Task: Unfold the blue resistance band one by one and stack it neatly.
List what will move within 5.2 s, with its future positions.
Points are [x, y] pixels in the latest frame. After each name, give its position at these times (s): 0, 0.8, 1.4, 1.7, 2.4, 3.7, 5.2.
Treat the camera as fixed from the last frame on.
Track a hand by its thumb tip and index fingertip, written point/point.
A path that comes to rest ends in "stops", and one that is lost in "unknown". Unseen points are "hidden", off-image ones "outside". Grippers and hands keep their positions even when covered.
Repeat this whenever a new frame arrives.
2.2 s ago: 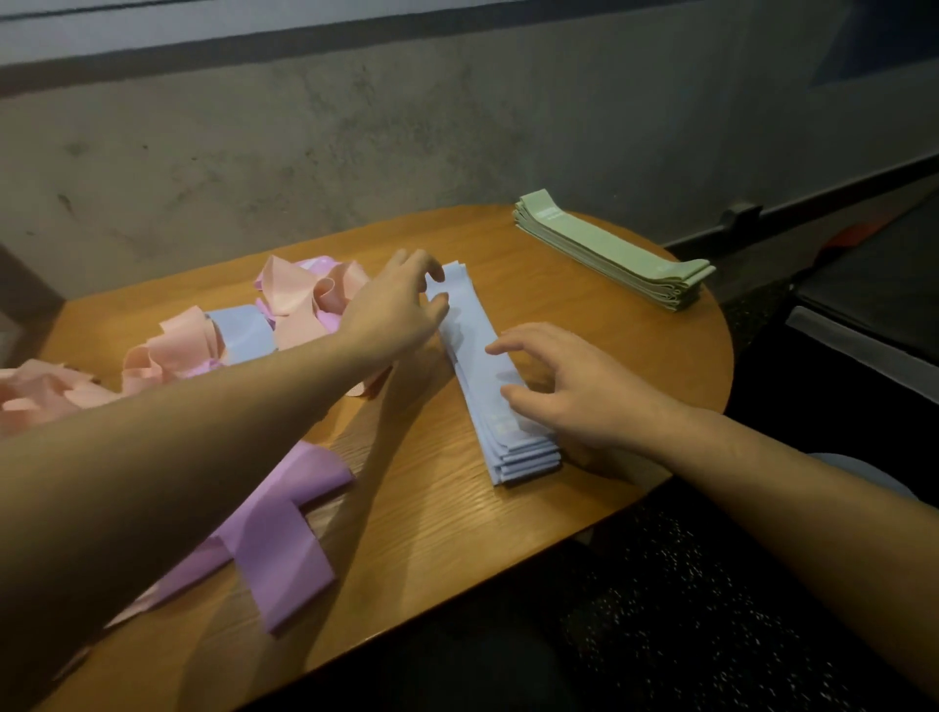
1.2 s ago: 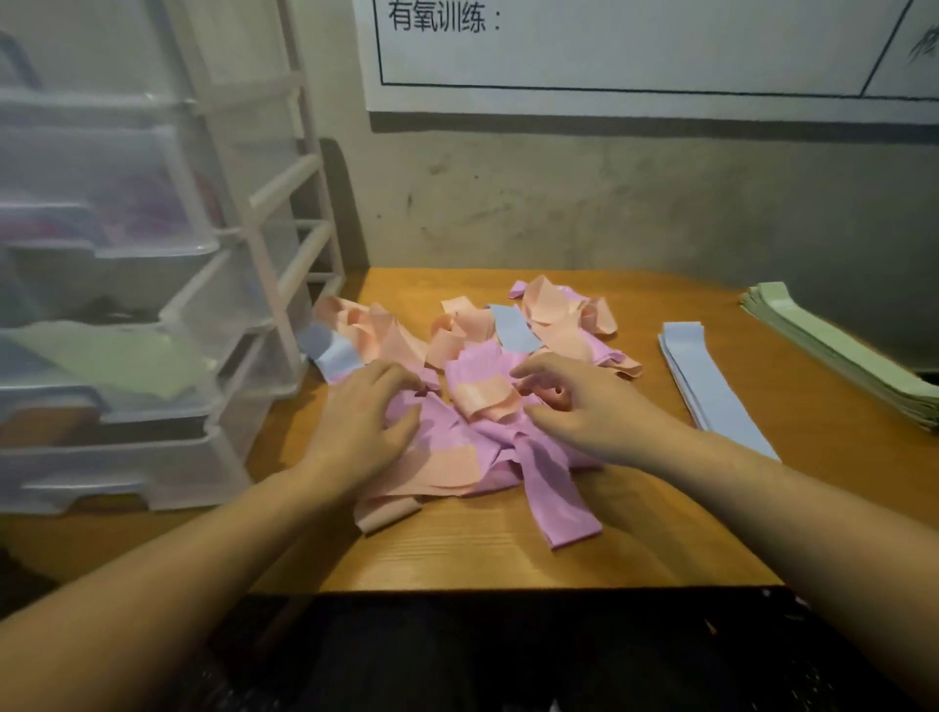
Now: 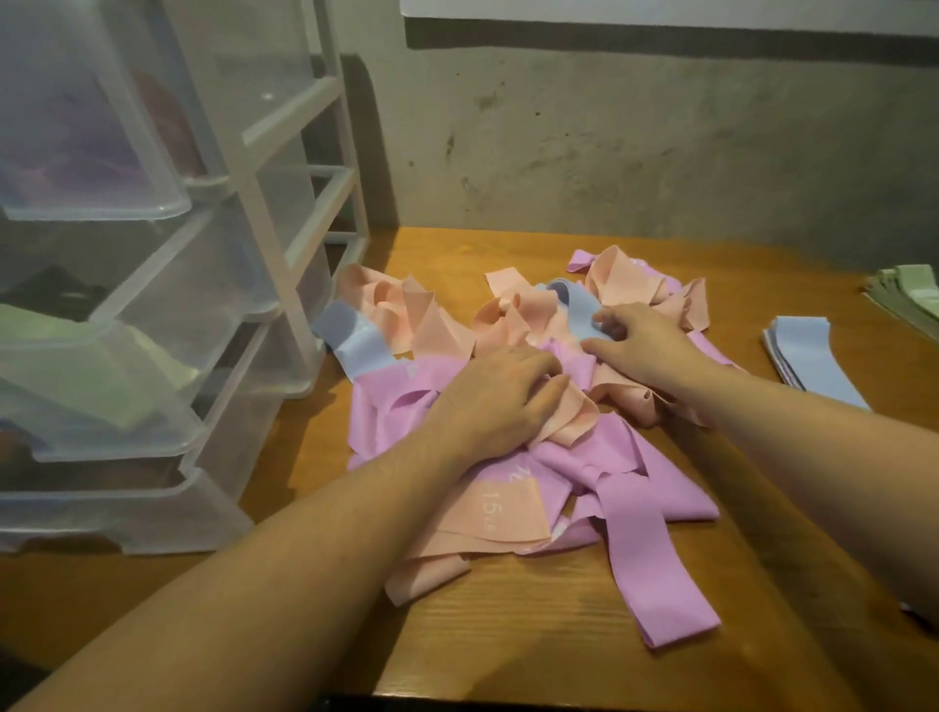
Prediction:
blue resistance band: [578, 308] [594, 330] [641, 379] [645, 411] [757, 449] outside outside
left hand: [559, 376]/[553, 382] [561, 384]/[566, 324] [573, 406]/[589, 360] [574, 404]/[584, 375] [746, 440]/[726, 445] outside [928, 270]/[899, 287]
right hand: [585, 337]/[593, 317] [614, 375]/[630, 374] [680, 346]/[668, 362] [651, 423]/[662, 413] [775, 390]/[750, 394] outside outside

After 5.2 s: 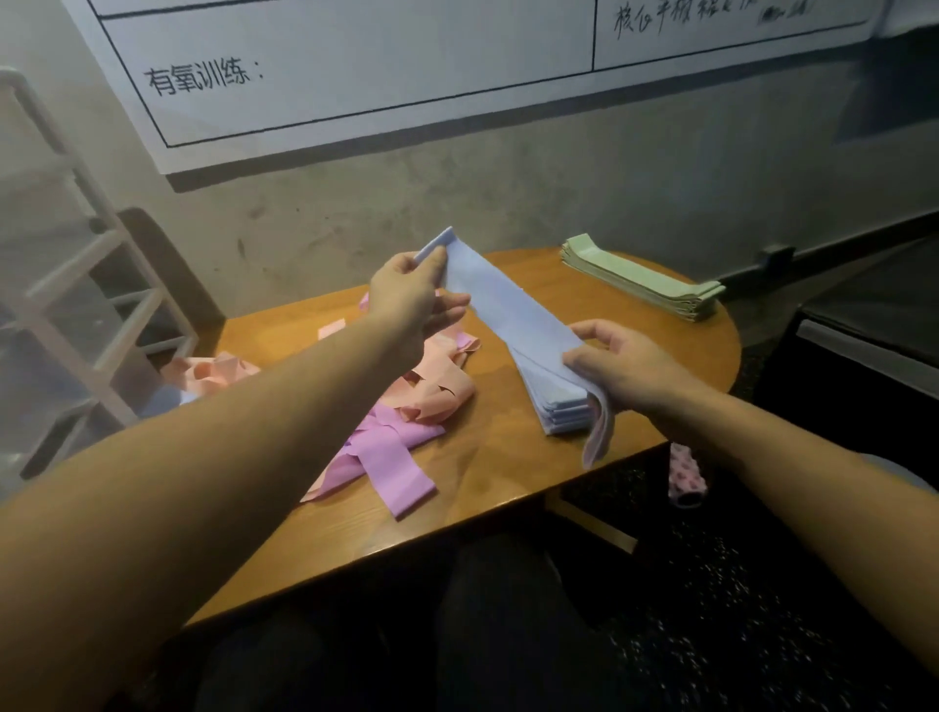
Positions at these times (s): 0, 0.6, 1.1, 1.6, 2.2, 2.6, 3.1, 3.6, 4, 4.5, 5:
blue resistance band: [521, 323] [544, 319] [533, 340] [541, 356] [520, 335] stops
blue resistance band: [170, 399] [170, 399] [170, 399] [170, 399] [170, 399] [170, 399] [170, 399] [160, 405] [168, 418] [232, 415] [296, 422]
left hand: [438, 251]/[442, 263] [476, 264]/[484, 262] [495, 265]/[495, 264] [510, 290]/[509, 283] [441, 295]/[452, 292] [287, 396]/[296, 388] [190, 447]/[200, 443] [183, 456]/[179, 449] [183, 457]/[165, 447] [225, 455]/[202, 416] [260, 476]/[267, 443]
right hand: [560, 356]/[550, 347] [594, 369]/[583, 360] [560, 382]/[549, 366] [566, 394]/[553, 361] [512, 351]/[502, 345] [362, 380]/[351, 377] [229, 413]/[212, 412] [162, 421]/[166, 389] [191, 419]/[180, 418] [256, 395]/[238, 392] [298, 388]/[294, 399]

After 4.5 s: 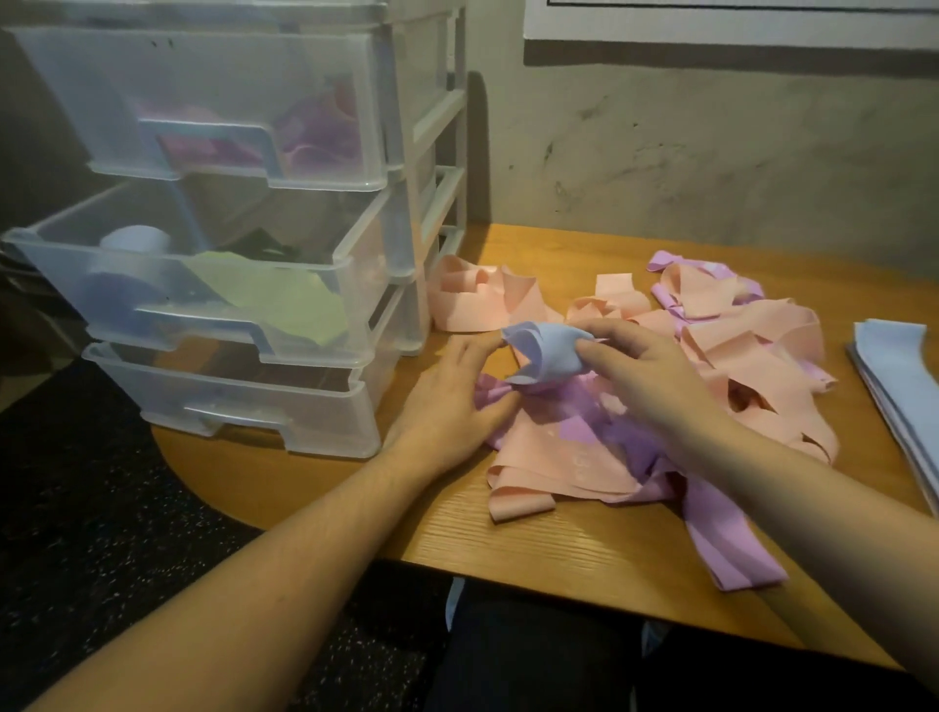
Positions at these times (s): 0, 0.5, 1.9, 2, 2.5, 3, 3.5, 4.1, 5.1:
blue resistance band: [546, 354] [625, 401] outside outside outside outside outside [938, 449] [935, 418]
stack of blue resistance bands: [905, 404] [905, 404] [905, 404] [905, 404] [905, 404] [905, 404] [905, 404] [905, 404] outside
left hand: [516, 392]/[510, 338] [553, 438]/[567, 402] [878, 283]/[865, 318] [936, 269]/[911, 297] outside outside outside [884, 337]/[883, 326] [872, 313]/[923, 285]
right hand: [582, 344]/[567, 332] [650, 363]/[636, 373] outside/[927, 291] outside outside outside outside outside outside

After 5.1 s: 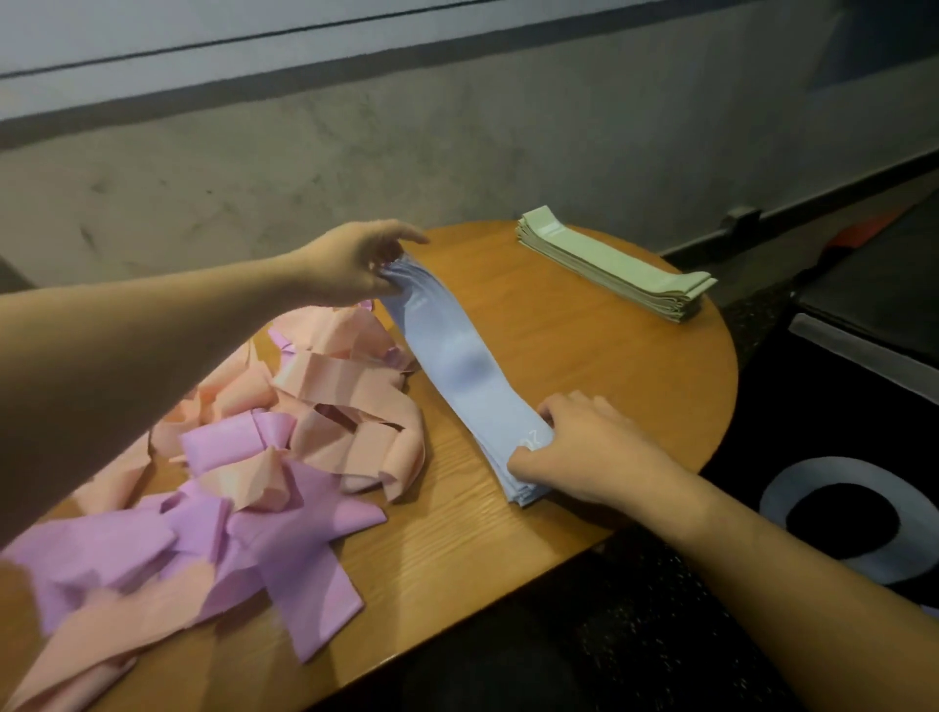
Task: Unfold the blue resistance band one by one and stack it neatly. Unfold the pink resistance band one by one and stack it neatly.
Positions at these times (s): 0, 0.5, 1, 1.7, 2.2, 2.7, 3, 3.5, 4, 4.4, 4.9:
blue resistance band: [459, 364] [487, 345] [541, 374] [550, 383] [553, 379] [558, 355] [567, 314] [572, 279] [574, 278] [575, 270] hidden
stack of blue resistance bands: [462, 374] [488, 337] [541, 362] [551, 368] [554, 367] [558, 350] [565, 320] [568, 287] stops
left hand: [394, 296]/[418, 256] [375, 296]/[379, 266] [438, 354]/[442, 305] [429, 364]/[442, 328] [436, 354]/[439, 328] [436, 333]/[433, 320] [470, 265]/[471, 232] [501, 232]/[498, 213] [508, 237]/[506, 225] [500, 218]/[489, 207] [406, 302]/[417, 291]
right hand: [515, 451]/[533, 425] [584, 383]/[568, 327] [640, 384]/[614, 320] [661, 388]/[655, 340] [665, 391]/[664, 364] [678, 375]/[679, 338] [670, 358]/[661, 346] [639, 314]/[627, 306] [639, 306]/[626, 302] [638, 284]/[635, 285] [534, 336]/[524, 340]

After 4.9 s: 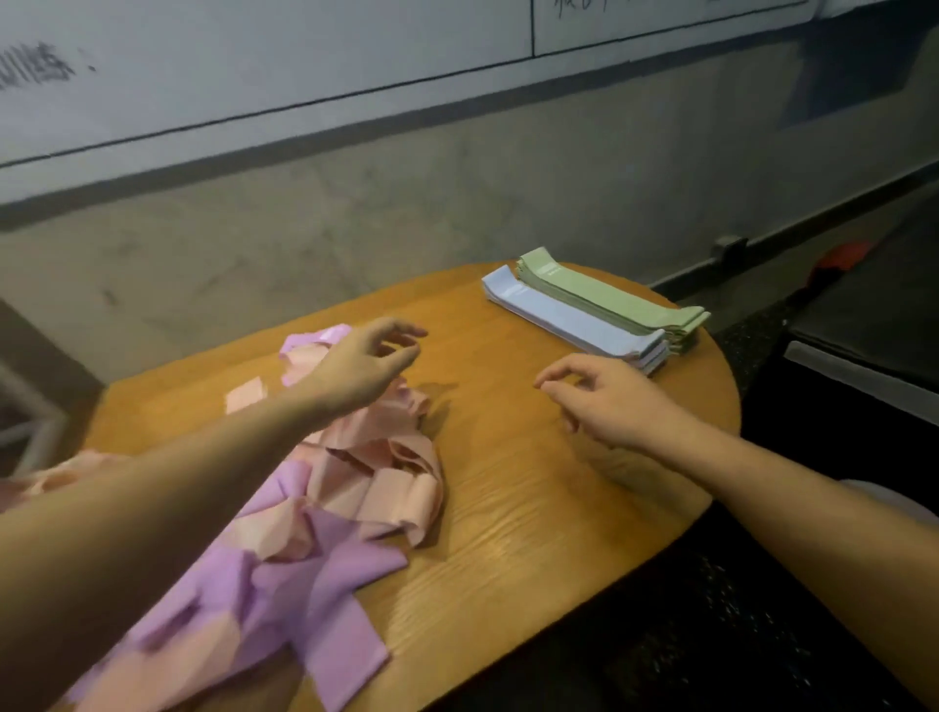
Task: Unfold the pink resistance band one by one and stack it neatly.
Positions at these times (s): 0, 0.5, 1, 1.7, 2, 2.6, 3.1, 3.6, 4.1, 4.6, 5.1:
pink resistance band: [379, 440] [379, 440] [342, 428] [408, 461] [459, 455] [497, 479] [475, 490] [429, 507] [457, 470] [470, 478] [468, 407]
pile of pink and purple bands: [293, 514] [293, 514] [293, 514] [293, 514] [293, 514] [329, 503] [298, 524] [245, 547] [209, 566] [76, 681] [76, 681]
left hand: [416, 349]/[426, 338] [286, 508]/[309, 500] [310, 504]/[313, 491] [344, 521]/[320, 450] [346, 527]/[338, 457] [439, 440]/[472, 433] [377, 460]/[361, 483] [298, 475]/[235, 506] [284, 492]/[310, 455] [468, 500]/[449, 401] [442, 410]/[456, 422]
right hand: [541, 378]/[531, 381] [394, 449]/[383, 451] [325, 424]/[308, 392] [421, 450]/[428, 448] [480, 414]/[474, 400] [506, 421]/[493, 424] [500, 421]/[485, 419] [410, 506]/[439, 489] [461, 436]/[472, 449] [458, 372]/[448, 387] [481, 390]/[464, 335]

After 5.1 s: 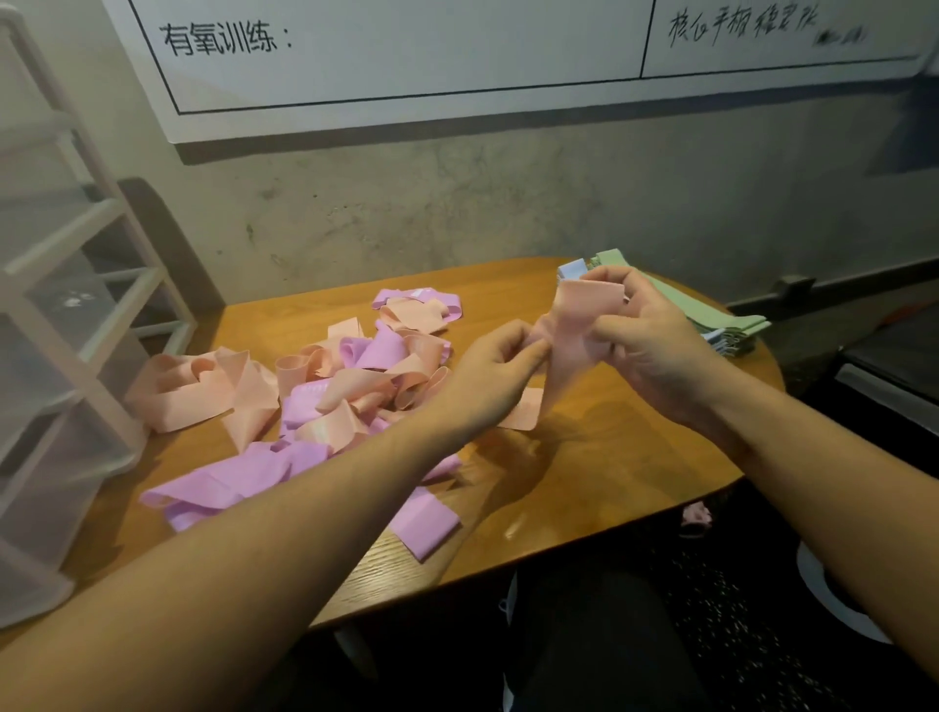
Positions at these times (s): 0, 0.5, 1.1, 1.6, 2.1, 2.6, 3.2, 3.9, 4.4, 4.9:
pink resistance band: [565, 341] [578, 363] [606, 356] [576, 374] [576, 382] [577, 396] [562, 381] stops
pink resistance band: hidden hidden hidden hidden hidden hidden [438, 409] [438, 409] [428, 413] [451, 374]
left hand: [543, 340]/[549, 355] [562, 288]/[577, 294] [538, 245]/[551, 231] [519, 283]/[537, 264] [533, 293]/[536, 294] [537, 317]/[538, 311] [527, 307]/[537, 300] [404, 374]/[409, 366] [414, 416]/[412, 385] [405, 412]/[402, 374]
right hand: [578, 328]/[574, 281] [599, 272]/[602, 260] [616, 327]/[613, 331] [585, 373]/[575, 352] [587, 416]/[586, 368] [580, 422]/[577, 404] [563, 395]/[561, 387] [480, 390]/[471, 372] [443, 383]/[437, 388] [486, 341]/[474, 335]

